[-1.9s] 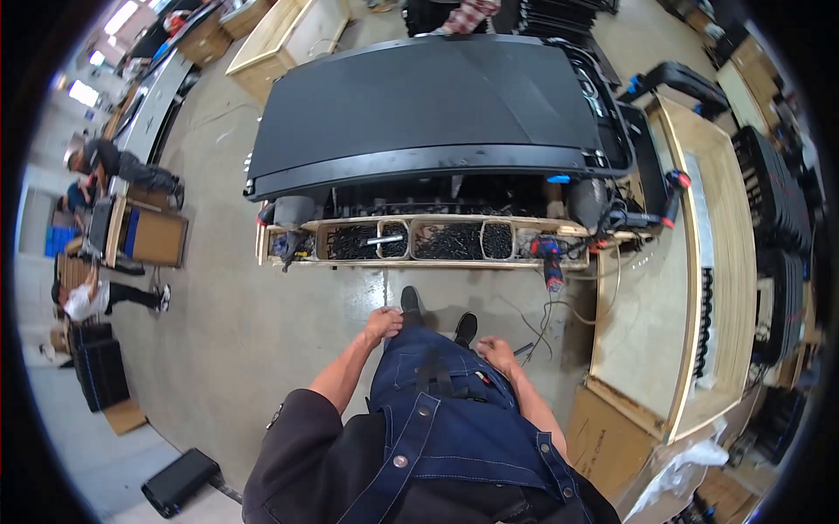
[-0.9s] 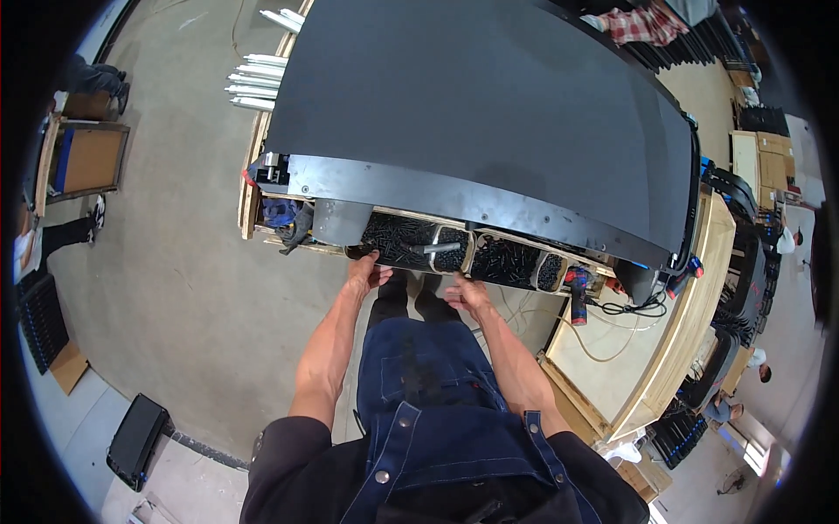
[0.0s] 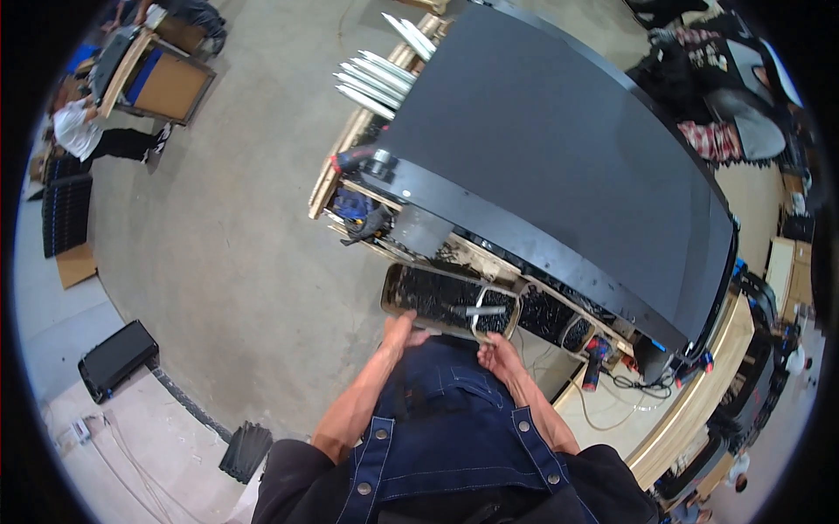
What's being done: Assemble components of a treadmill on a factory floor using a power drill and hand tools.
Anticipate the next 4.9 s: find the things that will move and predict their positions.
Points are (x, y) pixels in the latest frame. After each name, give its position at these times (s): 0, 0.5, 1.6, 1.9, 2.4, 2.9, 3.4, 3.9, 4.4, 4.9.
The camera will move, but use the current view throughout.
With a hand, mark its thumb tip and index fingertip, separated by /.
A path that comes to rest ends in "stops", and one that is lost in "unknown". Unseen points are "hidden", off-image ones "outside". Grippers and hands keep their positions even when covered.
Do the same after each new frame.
rectangular tray of black screws: (450, 301) (295, 291) (162, 62) (191, 16) outside outside outside outside hidden hidden
left hand: (412, 313)/(413, 313) (299, 321)/(299, 309) (153, 90)/(156, 91) (179, 39)/(184, 40) outside outside outside outside outside unknown
right hand: (489, 331)/(482, 339) (368, 295)/(366, 309) (225, 52)/(233, 57) (243, 13)/(253, 17) outside outside outside outside outside unknown

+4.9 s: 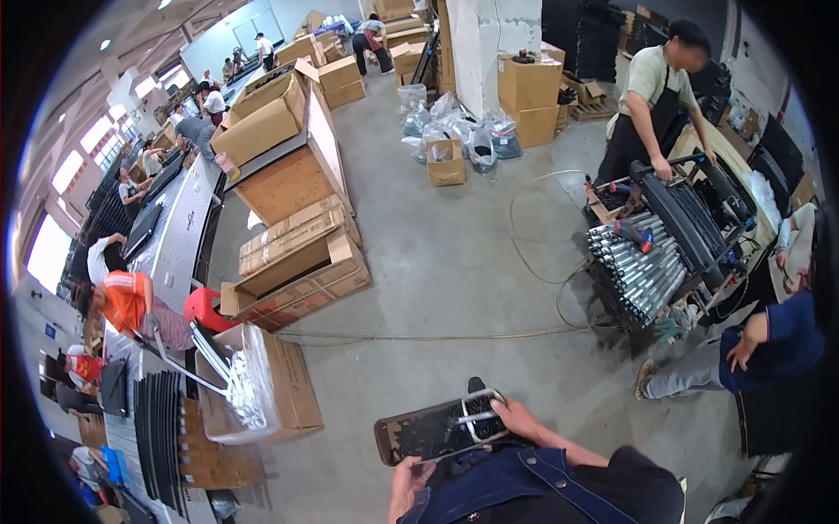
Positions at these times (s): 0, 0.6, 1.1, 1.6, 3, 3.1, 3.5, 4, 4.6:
rectangular tray of black screws: (442, 428) (420, 266) (407, 161) (389, 130) (400, 182) (399, 182) (411, 145) stops
left hand: (419, 459)/(420, 453) (394, 290)/(395, 291) (383, 165)/(383, 167) (370, 129)/(371, 132) (393, 175)/(394, 176) (392, 174)/(393, 175) (417, 153)/(414, 155) (414, 147)/(415, 150) (429, 133)/(428, 136)
right hand: (495, 405)/(498, 402) (465, 254)/(471, 263) (448, 164)/(450, 176) (419, 134)/(421, 146) (409, 193)/(407, 196) (406, 193)/(403, 196) (423, 146)/(423, 149) (426, 153)/(429, 156) (428, 146)/(434, 149)

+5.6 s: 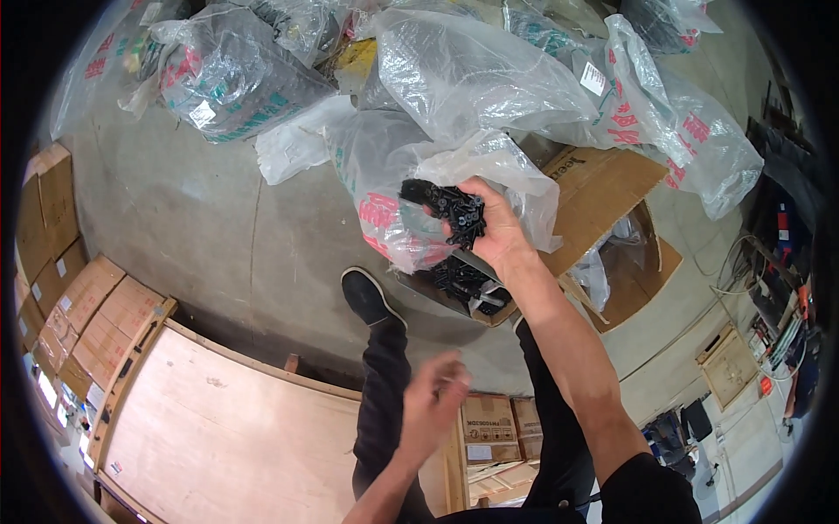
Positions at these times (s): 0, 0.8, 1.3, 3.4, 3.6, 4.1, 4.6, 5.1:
clear screw bag with red and green print: (413, 190) (413, 190) (413, 190) (456, 196) (436, 194) (447, 195) stops
handful of black screws: (455, 212) (445, 277) hidden hidden hidden hidden hidden hidden
handful of black screws: hidden hidden hidden hidden (441, 212) (495, 240) (458, 300) hidden
left hand: (464, 377)/(454, 355) (528, 392)/(518, 374) (492, 353)/(478, 338) (483, 315)/(486, 302) (394, 264)/(390, 242) (407, 289)/(402, 268) (413, 351)/(419, 339) (406, 325)/(415, 316)
right hand: (460, 180)/(448, 181) (428, 288)/(431, 279) (456, 286)/(450, 278) (470, 235)/(457, 222) (431, 178)/(423, 179) (496, 230)/(479, 216) (447, 306)/(447, 294) (457, 289)/(451, 272)

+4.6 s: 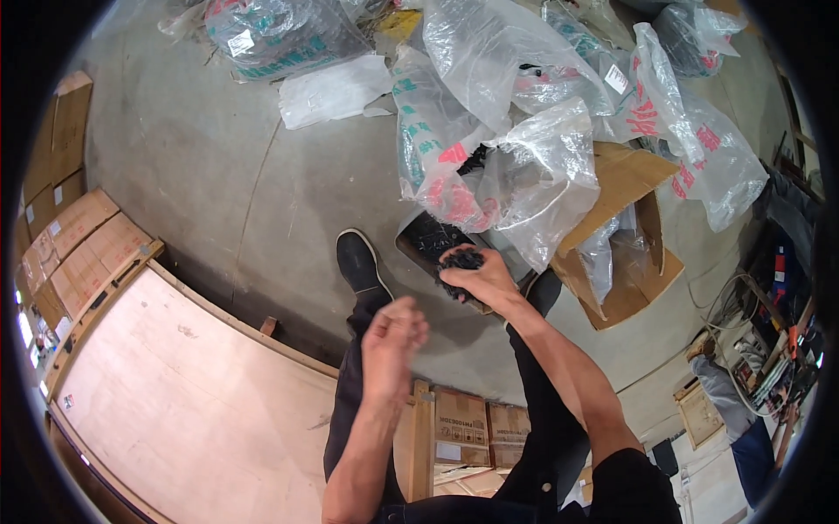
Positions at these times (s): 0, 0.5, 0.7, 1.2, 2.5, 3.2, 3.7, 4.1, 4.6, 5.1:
rectangular tray of black screws: (443, 248) (443, 248) (406, 262) (427, 255) (455, 245) stops
clear screw bag with red and green print: (465, 157) (465, 157) (465, 157) (465, 157) (454, 148) (437, 150) (441, 155) (441, 155) (448, 168) (448, 158)
handful of black screws: hidden hidden hidden hidden hidden hidden hidden (480, 200) (443, 261) hidden
left hand: (407, 309)/(414, 299) (404, 279)/(415, 273) (377, 267)/(390, 259) (381, 265)/(395, 258) (451, 208)/(461, 203) (424, 219)/(436, 214) (424, 217)/(433, 210) (420, 226)/(424, 217) (390, 213)/(400, 207) (391, 205)/(395, 207)
right hand: (448, 272)/(449, 262) (457, 266)/(454, 246) (474, 274)/(467, 251) (477, 295)/(475, 279) (459, 174)/(463, 166) (410, 193)/(415, 182) (438, 169)/(442, 159) (460, 217)/(464, 199) (439, 279)/(437, 259) (467, 301)/(456, 287)

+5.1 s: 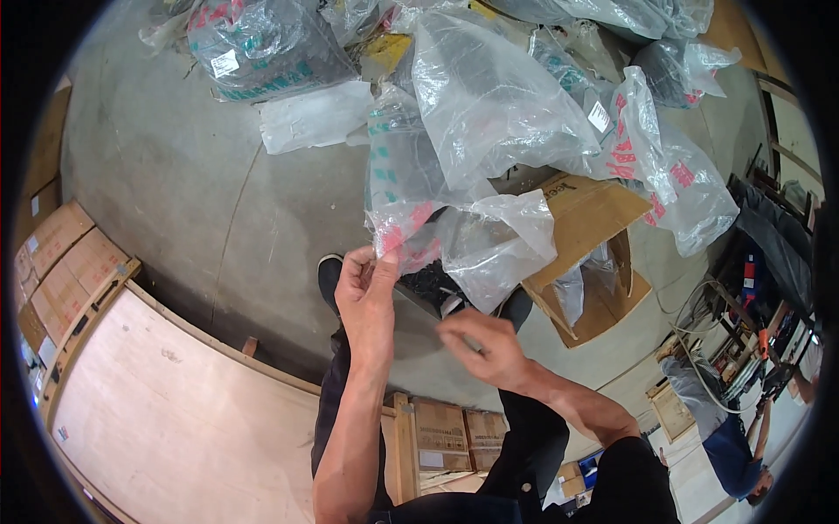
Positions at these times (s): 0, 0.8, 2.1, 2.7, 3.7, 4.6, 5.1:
rectangular tray of black screws: (433, 286) (433, 286) (433, 286) (433, 286) (451, 307) (447, 290) (443, 295)
clear screw bag with red and green print: (433, 196) (431, 194) (421, 201) (428, 208) (433, 215) (447, 214) (428, 205)
handful of black screws: hidden hidden (439, 225) (437, 325) hidden hidden hidden
left hand: (383, 250)/(385, 249) (432, 278)/(431, 275) (403, 266)/(404, 264) (393, 269)/(399, 258) (395, 269)/(403, 257) (393, 269)/(404, 258) (383, 257)/(391, 248)
right hand: (451, 333)/(441, 320) (387, 246)/(393, 237) (421, 243)/(424, 226) (438, 334)/(433, 321) (465, 305)/(474, 294) (464, 306)/(471, 286) (500, 293)/(496, 298)

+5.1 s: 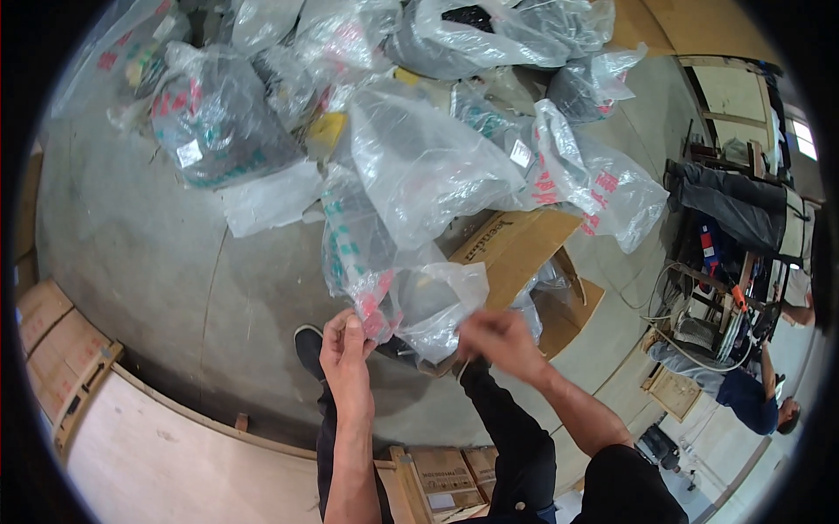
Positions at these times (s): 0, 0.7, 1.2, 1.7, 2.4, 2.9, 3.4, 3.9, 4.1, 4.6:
handful of small black screws: hidden hidden hidden hidden (483, 281) (449, 369) hidden hidden hidden hidden
left hand: (352, 320)/(357, 311) (372, 297)/(378, 294) (342, 305)/(352, 304) (355, 310)/(362, 308) (354, 333)/(359, 324) (377, 340)/(381, 332) (382, 327)/(388, 320) (358, 313)/(368, 309) (356, 314)/(368, 312) (344, 314)/(359, 312)
right hand: (458, 331)/(457, 336) (424, 127)/(427, 117) (366, 153)/(387, 142) (418, 144)/(418, 142) (494, 244)/(481, 256) (450, 349)/(442, 355) (453, 365)/(451, 355) (455, 205)/(450, 193) (412, 155)/(411, 133) (390, 155)/(395, 135)

